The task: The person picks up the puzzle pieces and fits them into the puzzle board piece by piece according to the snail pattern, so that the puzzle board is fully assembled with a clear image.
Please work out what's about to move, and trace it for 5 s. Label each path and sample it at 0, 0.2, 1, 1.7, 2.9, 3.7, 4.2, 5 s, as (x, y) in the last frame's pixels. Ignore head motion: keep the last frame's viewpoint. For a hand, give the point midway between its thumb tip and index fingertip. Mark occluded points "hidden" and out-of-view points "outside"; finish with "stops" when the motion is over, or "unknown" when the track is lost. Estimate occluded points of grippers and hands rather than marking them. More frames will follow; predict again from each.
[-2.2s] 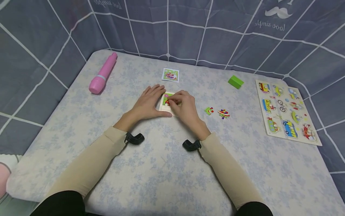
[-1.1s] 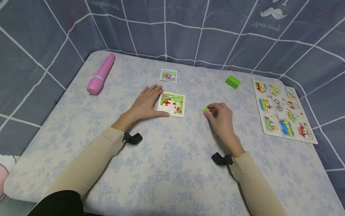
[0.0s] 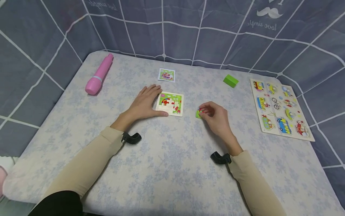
green puzzle piece: (199, 113) (191, 110) (160, 107) (166, 111) stops
red and white striped puzzle piece: (220, 112) (220, 112) (220, 112) (220, 112) (220, 112) (221, 113) (202, 110) (178, 112)
right hand: (198, 110) (190, 106) (160, 103) (179, 102) (219, 112) (220, 115) (200, 112) (174, 114)

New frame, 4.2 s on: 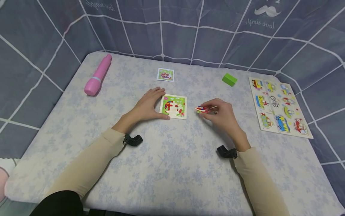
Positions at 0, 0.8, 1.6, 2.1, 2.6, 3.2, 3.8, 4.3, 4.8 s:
red and white striped puzzle piece: (201, 109) (177, 111) (174, 113) stops
red and yellow puzzle piece: (217, 112) (217, 112) (217, 112) (217, 112) (217, 112) (219, 111) (203, 107) (174, 106) (174, 107)
right hand: (199, 111) (173, 114) (173, 112) (181, 107) (214, 104) (215, 110) (203, 102) (175, 101) (173, 105)

